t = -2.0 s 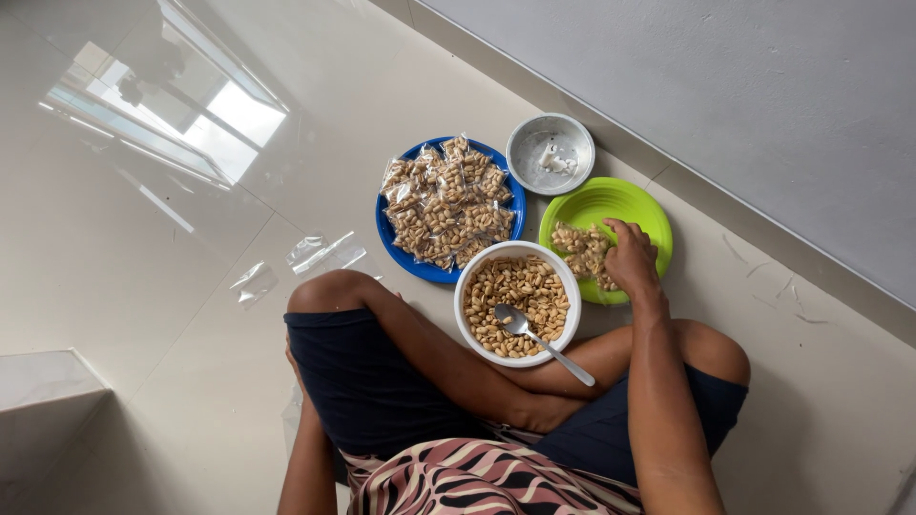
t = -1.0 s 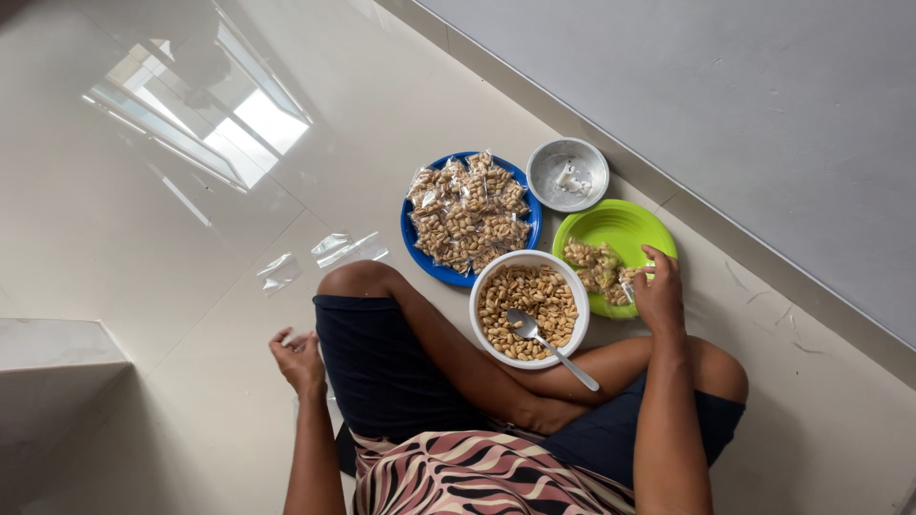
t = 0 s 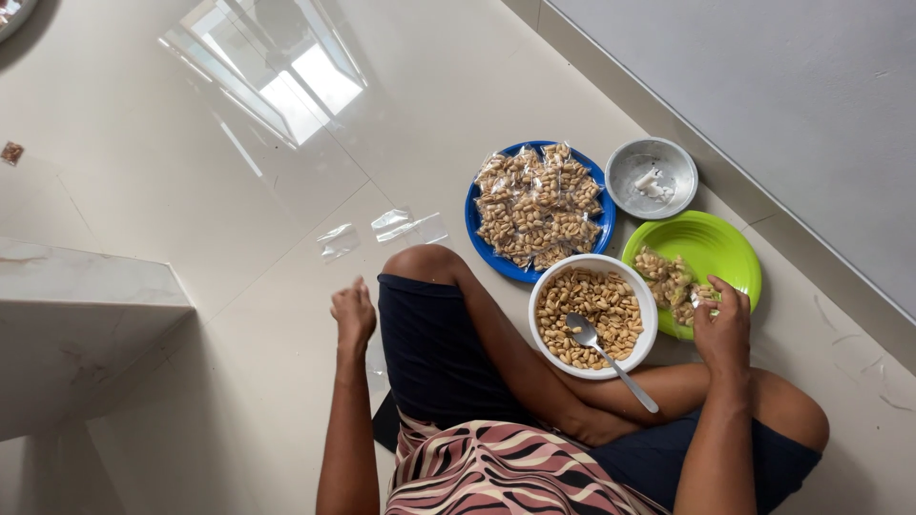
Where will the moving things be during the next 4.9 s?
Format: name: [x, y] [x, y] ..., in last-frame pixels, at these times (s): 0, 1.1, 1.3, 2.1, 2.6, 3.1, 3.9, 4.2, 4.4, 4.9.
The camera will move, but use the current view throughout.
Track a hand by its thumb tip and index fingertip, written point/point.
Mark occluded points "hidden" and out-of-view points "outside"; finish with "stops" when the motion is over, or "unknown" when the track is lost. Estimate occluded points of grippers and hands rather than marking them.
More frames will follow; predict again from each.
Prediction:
small orange lighter: hidden [374, 171] [374, 171] [374, 171] [375, 177] [454, 180] [631, 186] stops
small clear plastic bag: [358, 290] [578, 278] [579, 281] [588, 283] [611, 290] [606, 287] [605, 299] [590, 305] [582, 303] [583, 294]
left hand: [362, 286]/[362, 276] [565, 257]/[564, 260] [568, 259]/[567, 263] [576, 266]/[561, 222] [382, 187]/[370, 168] [511, 130]/[505, 113] [579, 328]/[615, 280] [593, 306]/[597, 292] [590, 318]/[600, 298] [597, 309]/[602, 289]
right hand: [708, 308]/[709, 277] [600, 290]/[602, 286] [600, 291]/[603, 289] [609, 291]/[603, 291] [636, 300]/[628, 300] [622, 302]/[615, 302] [605, 301]/[595, 290] [583, 308]/[576, 292] [586, 314]/[582, 296] [621, 367]/[633, 363]

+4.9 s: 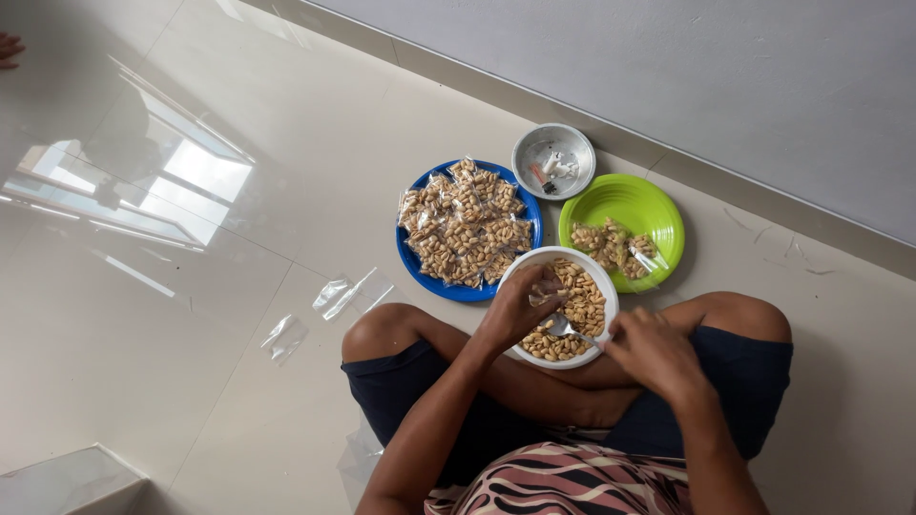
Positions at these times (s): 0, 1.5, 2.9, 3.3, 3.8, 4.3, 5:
metal spoon: [584, 338] [598, 294] [604, 284] [596, 276] [619, 276] [621, 285] [684, 265]
left hand: [562, 303]/[558, 284] [557, 287]/[549, 270] [571, 318]/[562, 292] [583, 315]/[567, 268] [572, 292]/[556, 267] [567, 297]/[568, 267] [561, 293]/[555, 272]
right hand: [605, 346]/[613, 336] [631, 281]/[612, 287] [643, 264]/[624, 274] [623, 268]/[610, 269] [657, 282]/[647, 277] [660, 281]/[647, 280] [776, 279]/[745, 276]

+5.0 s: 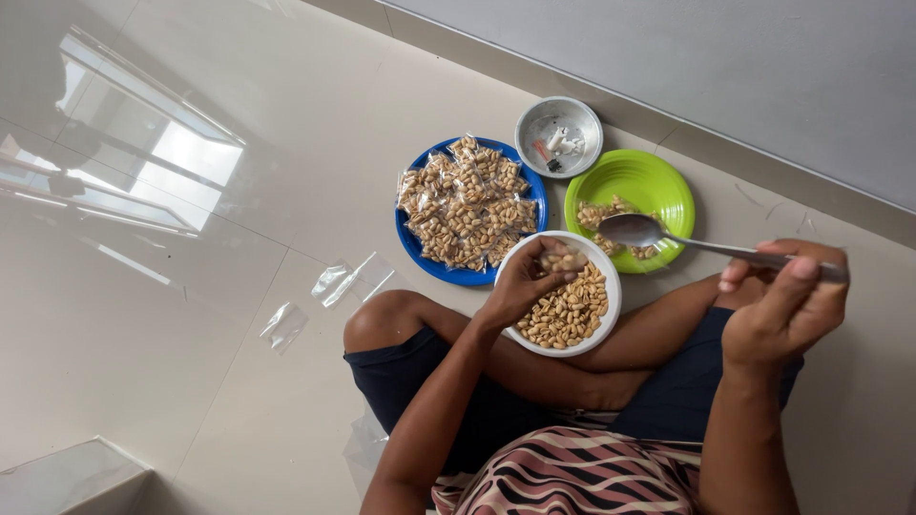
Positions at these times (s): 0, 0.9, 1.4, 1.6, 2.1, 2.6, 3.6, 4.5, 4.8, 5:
metal spoon: [708, 248] [636, 269] [673, 260] [659, 265] [676, 257] [596, 299] stops
small clear plastic bag: [560, 262] [554, 262] [564, 281] [565, 284] [557, 263] [549, 258] [555, 275] [564, 283] [567, 291] [568, 290]
left hand: [572, 277]/[566, 255] [567, 274]/[565, 241] [572, 300]/[576, 280] [574, 301]/[578, 288] [562, 285]/[565, 261] [567, 271]/[558, 241] [584, 274]/[579, 263] [576, 270]/[571, 272] [581, 270]/[576, 265] [584, 270]/[580, 266]
right hand: [812, 261]/[774, 258] [686, 250]/[663, 257] [740, 247]/[711, 252] [714, 248]/[688, 252] [746, 238]/[721, 247] [635, 277]/[641, 274] [557, 300]/[551, 302] [574, 279]/[577, 261] [573, 278]/[580, 272] [580, 273]/[577, 263]

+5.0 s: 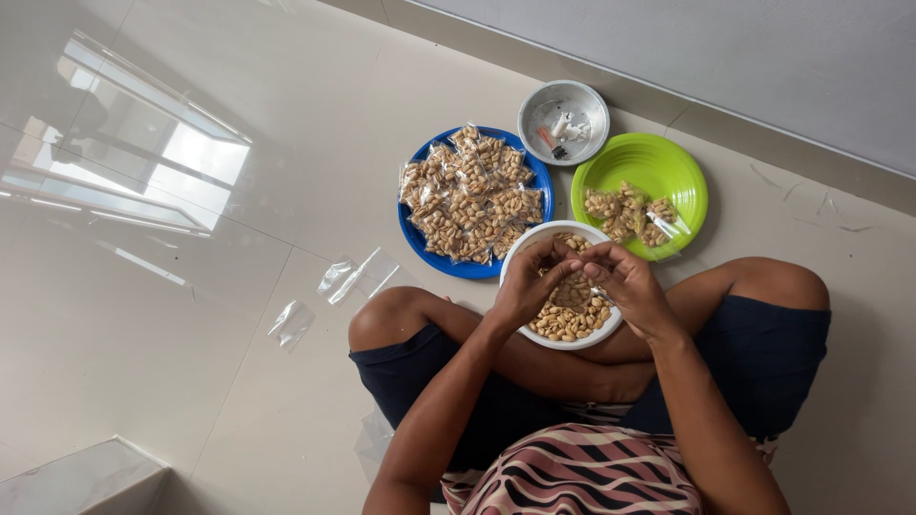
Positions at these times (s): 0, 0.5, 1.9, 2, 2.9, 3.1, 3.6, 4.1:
small clear plastic bag: [571, 283] [572, 283] [570, 274] [569, 275] [571, 260] [565, 269] [559, 271] [566, 280]
left hand: [586, 263]/[583, 259] [589, 266]/[584, 260] [582, 261]/[578, 256] [579, 260]/[575, 255] [566, 247]/[559, 248] [554, 246]/[548, 248] [582, 268]/[573, 259] [583, 269]/[574, 263]
right hand: [583, 265]/[580, 254] [576, 285]/[573, 267] [582, 270]/[577, 259] [580, 272]/[580, 261] [585, 259]/[594, 243] [549, 291]/[563, 233] [564, 285]/[554, 267] [553, 303]/[546, 293]

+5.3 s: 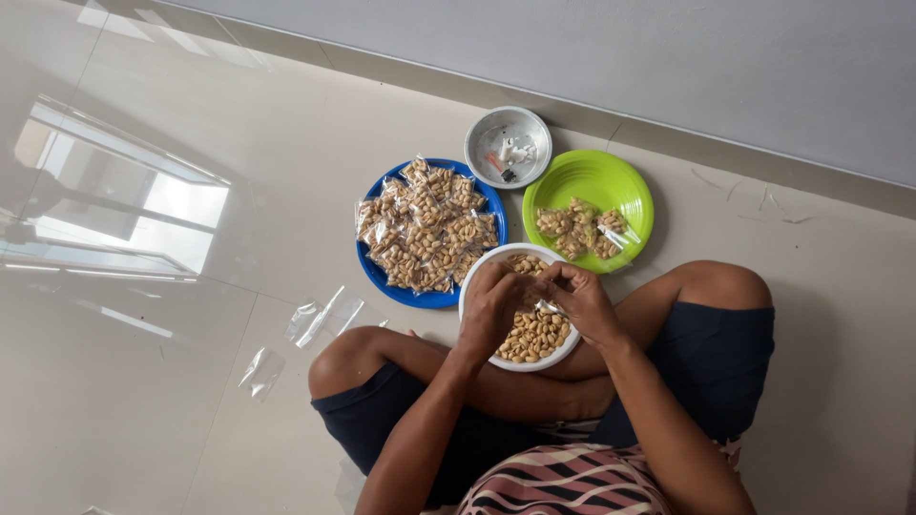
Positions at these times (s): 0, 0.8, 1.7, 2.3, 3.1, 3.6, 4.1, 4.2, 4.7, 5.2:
small clear plastic bag: [534, 290] [563, 218] [573, 202] stops
small clear plastic bag: [303, 318] [303, 318] [303, 318] [303, 318] [319, 336] [300, 332] [473, 238] [482, 245] [472, 248] [500, 253]
left hand: [526, 283]/[532, 282] [482, 252]/[487, 238] [473, 261]/[474, 247] [323, 352]/[307, 321] [331, 351]/[319, 326] [308, 333]/[299, 323] [471, 239]/[474, 233] [486, 247]/[490, 252] [475, 236]/[476, 241] [488, 242]/[489, 248]
right hand: [532, 281]/[532, 286] [569, 199]/[570, 194] [587, 218]/[595, 182] [736, 223]/[738, 206] [717, 228]/[718, 206] [717, 231]/[718, 208] [709, 231]/[709, 210] [705, 229]/[700, 211] [512, 294]/[496, 288] [530, 276]/[527, 255]

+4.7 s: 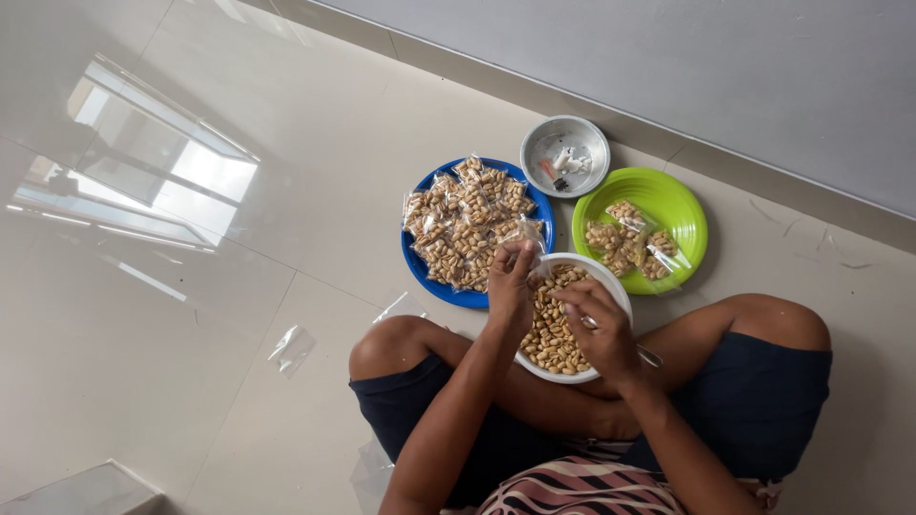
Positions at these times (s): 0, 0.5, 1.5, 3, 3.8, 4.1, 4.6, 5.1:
metal spoon: [615, 338] [615, 338] [615, 338] [633, 298] [620, 307] [662, 299] [657, 291] [638, 296]
small clear plastic bag: [531, 250] [560, 259] [583, 275] [552, 274] [552, 275] [559, 284] [572, 296] [575, 295]
left hand: [533, 239]/[532, 245] [545, 247]/[543, 253] [581, 308]/[601, 244] [591, 283]/[574, 266] [592, 287]/[575, 267] [585, 293]/[572, 275] [602, 313]/[584, 288] [589, 310]/[588, 270]
right hand: [567, 302]/[552, 294] [589, 286]/[587, 264] [603, 281]/[583, 273] [669, 284]/[650, 281] [662, 283]/[640, 291] [721, 272]/[700, 283] [724, 278]/[693, 286] [670, 307]/[649, 296]

